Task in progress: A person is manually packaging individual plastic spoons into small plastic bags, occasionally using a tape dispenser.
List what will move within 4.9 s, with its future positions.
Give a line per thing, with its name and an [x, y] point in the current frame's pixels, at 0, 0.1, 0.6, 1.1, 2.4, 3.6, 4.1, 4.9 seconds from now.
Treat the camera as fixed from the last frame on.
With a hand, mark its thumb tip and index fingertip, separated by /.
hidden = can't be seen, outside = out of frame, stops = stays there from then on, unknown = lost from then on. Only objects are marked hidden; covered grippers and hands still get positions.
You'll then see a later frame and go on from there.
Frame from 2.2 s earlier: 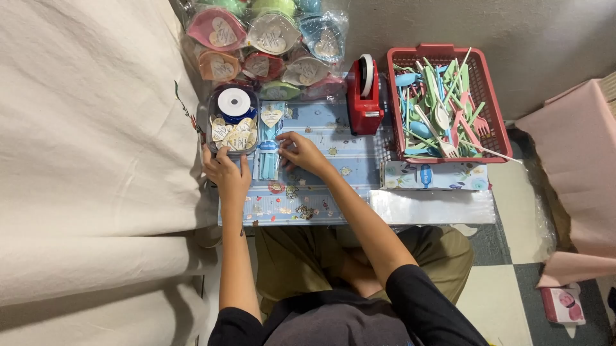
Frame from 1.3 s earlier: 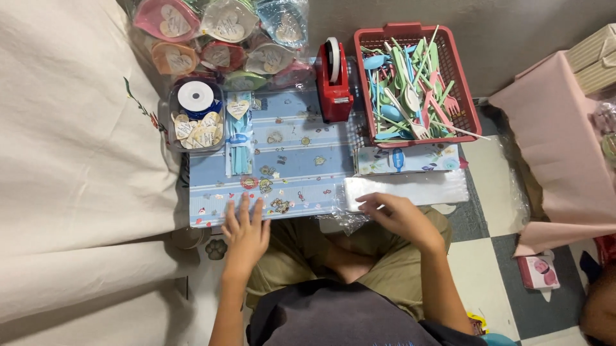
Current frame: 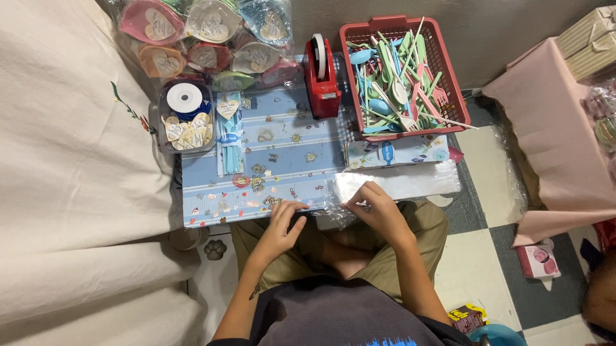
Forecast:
clear plastic bag: [397, 185] [385, 192] [296, 212] [291, 198] [287, 180] stops
blue floral backing card: [398, 151] [398, 151] [398, 151] [398, 151] [398, 151] [390, 156] [391, 161] [409, 167]
left hand: [306, 222]/[310, 211] [306, 217]/[330, 222] [254, 181]/[269, 156] [259, 206]/[271, 207] [302, 191]/[302, 197] stops
right hand: [346, 206]/[353, 207] [338, 213]/[340, 211] [315, 253]/[313, 250] [322, 212]/[312, 208] [384, 173]/[370, 156] [381, 173]/[380, 145] [386, 176]/[382, 144] [399, 186]/[409, 161]

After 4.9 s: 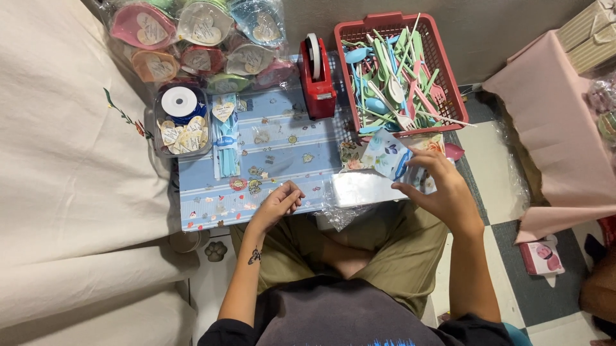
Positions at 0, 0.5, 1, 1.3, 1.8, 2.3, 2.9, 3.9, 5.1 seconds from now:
clear plastic bag: [284, 181] [284, 181] [287, 185] [287, 186] [295, 188] [303, 192] [301, 190] [290, 195] [306, 196]
blue floral backing card: [406, 167] [380, 199] [351, 223] [350, 218] [346, 213] [337, 217] [326, 209] [309, 207] [310, 200]
left hand: [297, 191]/[300, 196] [296, 192]/[299, 197] [300, 195]/[302, 201] [302, 198]/[303, 205] [305, 202]/[303, 208] [325, 214]/[301, 232] [315, 209]/[296, 230] [304, 209]/[298, 226] [281, 194]/[273, 209]
right hand: [397, 187]/[406, 161] [373, 210]/[373, 202] [352, 232]/[353, 226] [351, 226]/[351, 217] [345, 221]/[344, 205] [336, 227]/[334, 206] [337, 229]/[339, 200] [341, 231]/[335, 215] [356, 217]/[358, 213]

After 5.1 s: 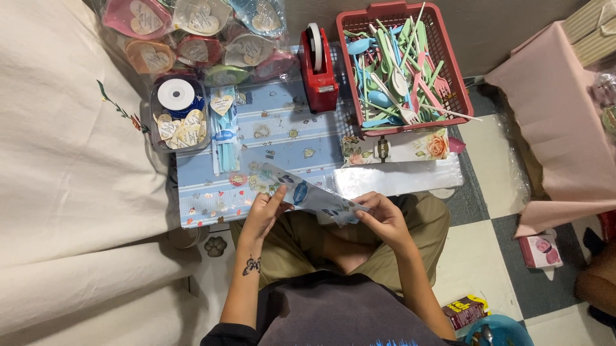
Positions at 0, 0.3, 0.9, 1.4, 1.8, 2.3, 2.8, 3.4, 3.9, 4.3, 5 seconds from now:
clear plastic bag: [306, 192] [310, 195] [308, 194] [305, 197] [293, 194] [275, 179] stops
blue floral backing card: [310, 196] [312, 196] [309, 194] [304, 196] [288, 191] [271, 177] [273, 179] stops
left hand: [280, 190]/[272, 206] [293, 189]/[287, 217] [308, 199]/[308, 224] [293, 212]/[293, 202] [265, 180]/[279, 186] [252, 169]/[271, 169] [257, 170]/[260, 175] [255, 175]/[267, 178] [253, 173]/[268, 178] [249, 177]/[261, 175] [251, 173]/[269, 174]
right hand: [357, 214]/[359, 210] [359, 211]/[373, 210] [356, 212]/[364, 215] [352, 210]/[356, 193] [354, 214]/[347, 210] [382, 179]/[374, 170] [340, 111]/[337, 92] [327, 92]/[326, 83] [328, 92]/[328, 85] [315, 120]/[316, 105] [366, 99]/[362, 95]

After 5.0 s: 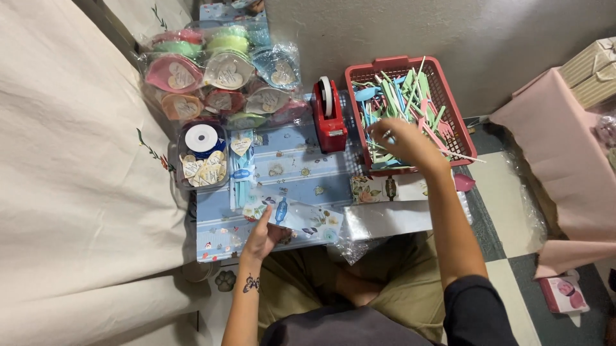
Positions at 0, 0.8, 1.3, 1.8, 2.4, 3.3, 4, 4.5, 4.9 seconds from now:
clear plastic bag: [294, 217] [295, 215] [296, 211] [293, 207] [290, 206] [297, 213] [301, 215] [306, 220] [306, 220]
green plastic spoon: hidden [396, 98] [359, 290] [383, 269] [393, 224] [346, 228] [337, 226] [328, 225] [324, 227]
left hand: [268, 208]/[285, 209] [269, 207]/[286, 205] [266, 205]/[269, 205] [268, 205]/[272, 204] [263, 206]/[273, 209] [275, 208]/[281, 234] [273, 208]/[281, 219] [280, 212]/[270, 230] [280, 212]/[277, 229]
right hand: [376, 142]/[372, 138] [394, 98]/[401, 90] [358, 286]/[368, 281] [384, 280]/[356, 268] [402, 243]/[399, 216] [370, 235]/[364, 219] [368, 233]/[374, 230] [362, 235]/[360, 228] [358, 236]/[356, 231]

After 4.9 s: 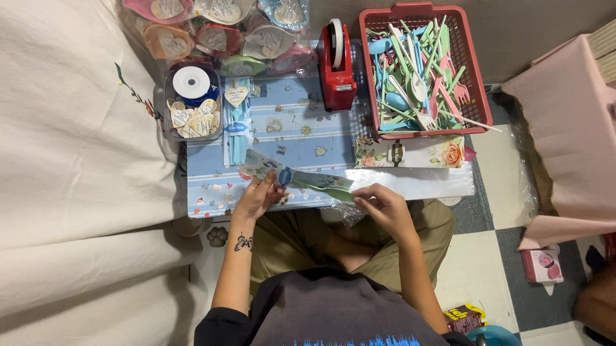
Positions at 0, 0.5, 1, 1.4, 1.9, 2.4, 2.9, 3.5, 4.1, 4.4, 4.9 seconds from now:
blue floral backing card: [296, 179] [291, 178] [297, 183] [307, 182] [302, 179] [298, 176] [296, 175] [289, 169] [293, 174] [293, 174] [296, 178]
green plastic spoon: [321, 188] [315, 185] [320, 191] [329, 190] [325, 187] [319, 182] [316, 180] [302, 178] [289, 183] stops
left hand: [274, 171]/[270, 188] [279, 180]/[286, 193] [280, 183]/[291, 197] [278, 174]/[281, 200] [273, 174]/[286, 190] [273, 173]/[285, 182] [271, 173]/[281, 179] [264, 169]/[273, 170] [269, 174]/[274, 173] [269, 173]/[277, 172] [263, 167]/[277, 173]
right hand: [356, 199]/[355, 195] [353, 190]/[354, 187] [353, 200]/[352, 190] [363, 198]/[362, 189] [365, 192]/[362, 188] [372, 195]/[357, 182] [381, 185]/[356, 177] [361, 176]/[339, 175] [347, 184]/[330, 180] [342, 190]/[330, 183] [369, 203]/[365, 200]

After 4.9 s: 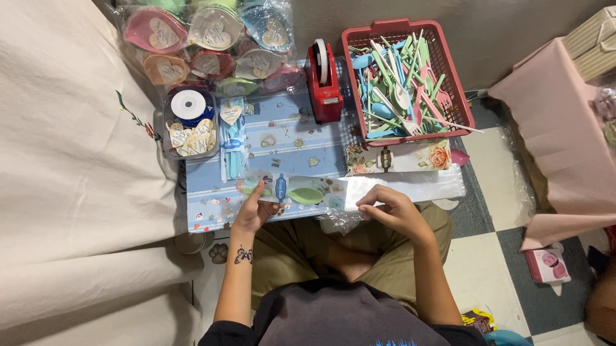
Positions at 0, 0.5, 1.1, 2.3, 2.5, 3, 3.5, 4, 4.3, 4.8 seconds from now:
clear plastic bag: [298, 191] [294, 188] [294, 189] [290, 176] [290, 177] [296, 178] [303, 187] [307, 193] stops
blue floral backing card: [293, 190] [290, 187] [290, 188] [285, 176] [285, 178] [290, 178] [298, 187] [300, 192] stops
green plastic spoon: [286, 193] [282, 191] [283, 191] [278, 182] [278, 182] [283, 184] [289, 189] [292, 195] stops
green plastic fork: hidden hidden hidden [385, 193] [385, 181] [377, 184] [331, 190] [325, 195] [323, 196] [318, 199]
left hand: [260, 182]/[274, 186] [259, 179]/[274, 182] [259, 180]/[274, 180] [250, 175]/[269, 177] [250, 177]/[270, 178] [254, 177]/[274, 181] [262, 184]/[279, 190] [271, 184]/[285, 193] [277, 185]/[288, 192] [273, 192]/[280, 201]
right hand: [362, 208]/[358, 207] [389, 99]/[386, 95] [396, 70]/[398, 67] [423, 199]/[424, 190] [419, 190]/[422, 184] [412, 190]/[412, 185] [363, 195]/[364, 190] [360, 196]/[360, 193] [356, 196]/[353, 191] [356, 201]/[375, 193]

